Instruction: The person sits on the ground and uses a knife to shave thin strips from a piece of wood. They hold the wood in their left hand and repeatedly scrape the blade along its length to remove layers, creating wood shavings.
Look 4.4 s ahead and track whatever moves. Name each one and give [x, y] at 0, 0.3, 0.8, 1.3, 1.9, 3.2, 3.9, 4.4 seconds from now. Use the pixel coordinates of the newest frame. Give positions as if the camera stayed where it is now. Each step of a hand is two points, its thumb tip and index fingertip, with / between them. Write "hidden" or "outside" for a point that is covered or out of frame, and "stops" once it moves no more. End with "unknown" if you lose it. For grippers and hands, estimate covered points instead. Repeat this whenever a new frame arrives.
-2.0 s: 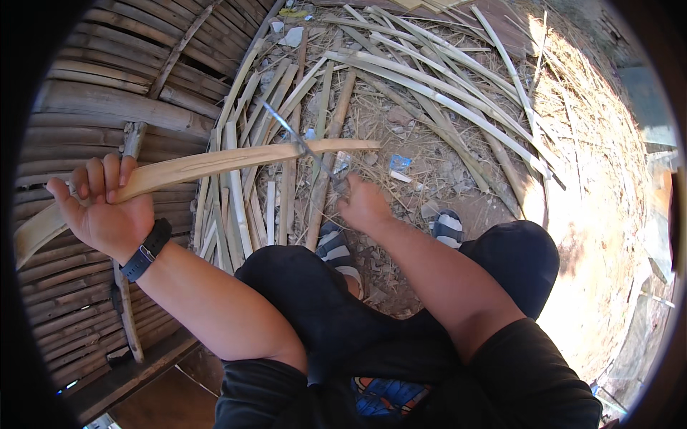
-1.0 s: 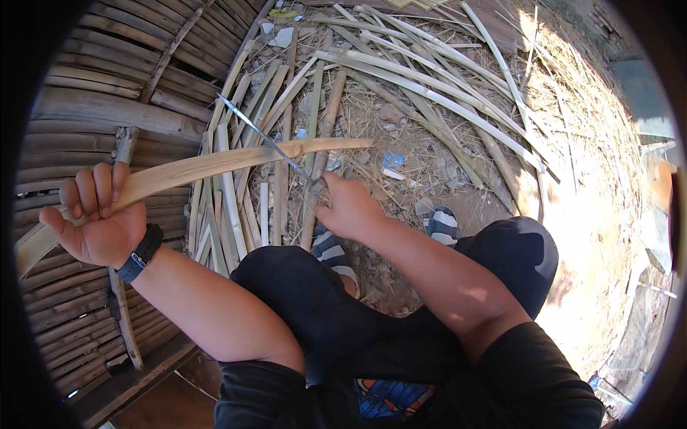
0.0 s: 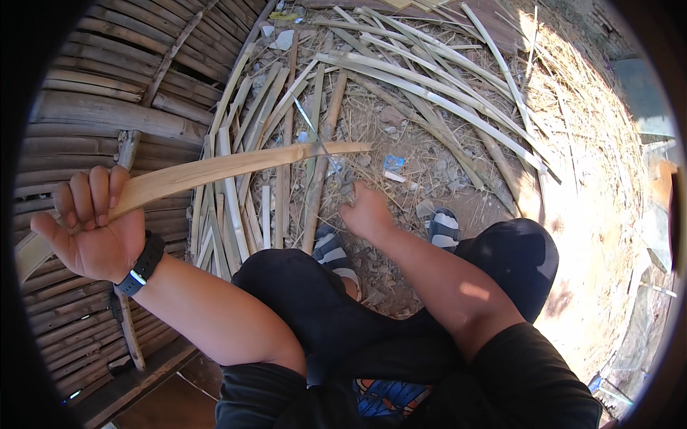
long-bladed knife: [326, 152] [332, 156] [347, 152] [282, 158] [310, 164] [341, 149] [344, 155] [355, 159]
left hand: [36, 221]/[71, 228] [47, 205]/[78, 217] [48, 217]/[79, 223] [48, 213]/[78, 223] [55, 193]/[78, 209] [58, 190]/[80, 206] stops
right hand: [344, 206]/[355, 191] [350, 206]/[357, 190] [354, 202]/[362, 186] [326, 202]/[334, 183] [335, 210]/[342, 193] [359, 190]/[365, 179] [354, 200]/[364, 187] [365, 202]/[374, 192]

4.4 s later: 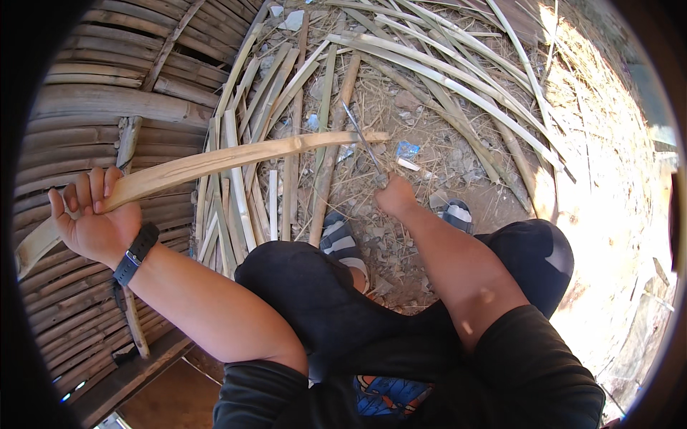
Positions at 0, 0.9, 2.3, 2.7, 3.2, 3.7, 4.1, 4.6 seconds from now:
long pale bamboo strip: [214, 161] [218, 155] [219, 159] [216, 159] [216, 157] stops
long-bladed knife: [367, 145] [328, 134] [300, 146] [335, 137] [369, 146] [380, 148] stops
right hand: [376, 190]/[386, 179] [342, 190]/[353, 173] [345, 194]/[353, 176] [355, 191]/[364, 178] [373, 195]/[385, 185] [379, 191]/[390, 183] [379, 193]/[391, 182] [388, 198]/[398, 189]

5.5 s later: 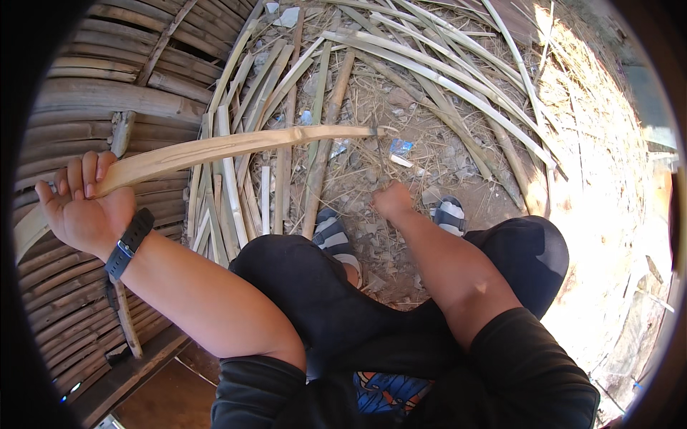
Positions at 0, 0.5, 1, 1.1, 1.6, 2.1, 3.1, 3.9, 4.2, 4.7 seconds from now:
long pale bamboo strip: [211, 149] [185, 114] [204, 82] [202, 100] [212, 86] [230, 92] [239, 99] [203, 122] [177, 138] [184, 143]
long-bladed knife: [379, 147] [424, 44] [446, 24] [481, 38] [403, 18] [494, 36] [428, 41] [486, 26] [358, 40] [302, 128]
left hand: [46, 177]/[65, 189] [39, 304]/[56, 303] unknown
right hand: [379, 193]/[390, 189] [431, 99]/[441, 92] [484, 87]/[490, 72] [498, 93]/[504, 82] [459, 85]/[462, 66] [500, 90]/[506, 81] [480, 89]/[482, 71] [489, 81]/[495, 79] [381, 112]/[394, 105] [322, 194]/[331, 172]

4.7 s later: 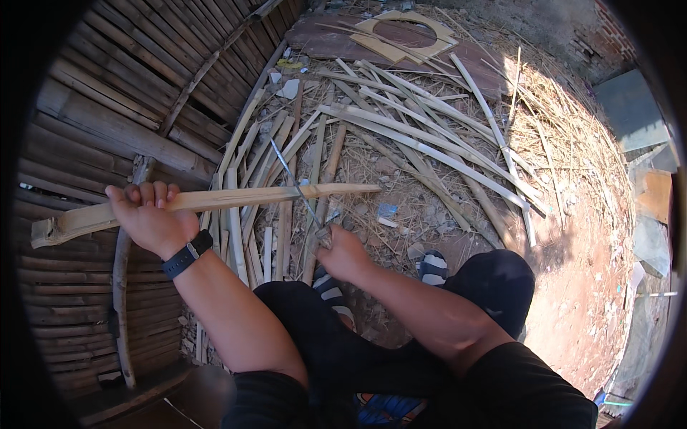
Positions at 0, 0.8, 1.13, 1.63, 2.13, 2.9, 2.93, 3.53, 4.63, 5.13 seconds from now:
long pale bamboo strip: [220, 198] [239, 197] [240, 196] [242, 193] [245, 189] [245, 196] [240, 199] [243, 194] [242, 198] [246, 193]
long-bladed knife: [303, 195] [311, 190] [257, 201] [309, 186] [341, 190] [313, 197] [328, 204] [301, 198] [286, 192] [340, 195]
right hand: [319, 250]/[326, 232] [328, 242]/[335, 230] [300, 254]/[306, 232] [322, 246]/[332, 232] [341, 239]/[350, 231] [323, 248]/[331, 231] [328, 248]/[336, 230] [325, 247]/[333, 231] [313, 245]/[321, 227] [337, 240]/[345, 231]

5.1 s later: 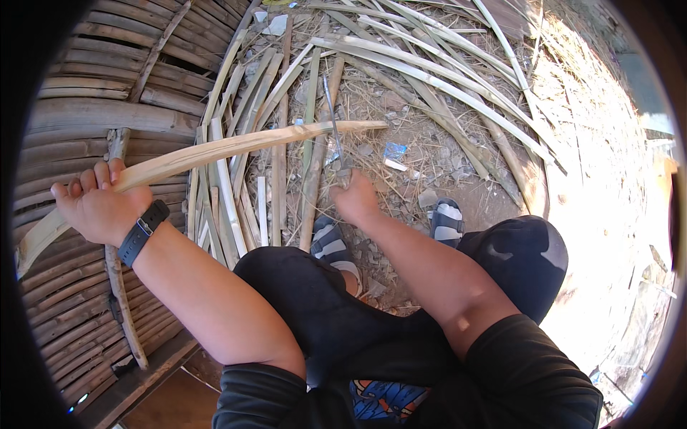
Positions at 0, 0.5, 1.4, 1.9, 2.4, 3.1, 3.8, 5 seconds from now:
long pale bamboo strip: [211, 150] [209, 155] [212, 154] [214, 152] [211, 150] [202, 155] [179, 158] [188, 147]
long-bladed knife: [337, 136] [334, 136] [343, 137] [295, 137] [313, 131] [292, 132] [406, 34] [449, 65]
left hand: [59, 182]/[78, 187] [66, 195]/[85, 195] [75, 189]/[87, 194] [72, 183]/[86, 189] [69, 179]/[80, 187] [48, 203]/[63, 210] [55, 336]/[71, 338] [55, 354]/[73, 361]
right hand: [335, 189]/[345, 177] [339, 194]/[349, 179] [359, 189]/[369, 177] [324, 192]/[331, 176] [324, 189]/[335, 177] [321, 190]/[330, 172] [434, 102]/[437, 84] [431, 94]/[437, 96]

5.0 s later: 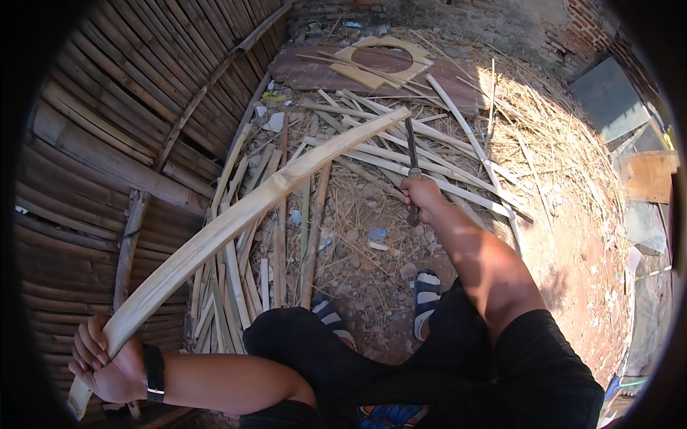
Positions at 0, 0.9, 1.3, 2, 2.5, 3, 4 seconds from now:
long pale bamboo strip: [228, 223] [227, 214] [233, 222] [229, 214] [233, 206] [225, 211] [251, 243]
long-bladed knife: [412, 159] [333, 150] [374, 135] [381, 131] [310, 156] [295, 171] [312, 193]
left hand: [68, 354]/[89, 367] [69, 345]/[91, 359] [67, 339]/[88, 350] [69, 354]/[88, 368] [70, 340]/[91, 358] [67, 346]/[90, 359] [79, 377]/[96, 382]
right hand: [400, 184]/[405, 185] [366, 204]/[369, 185] [389, 187]/[396, 177] [393, 179]/[400, 170] [360, 198]/[362, 182] [354, 213]/[354, 195] [376, 221]/[368, 202]

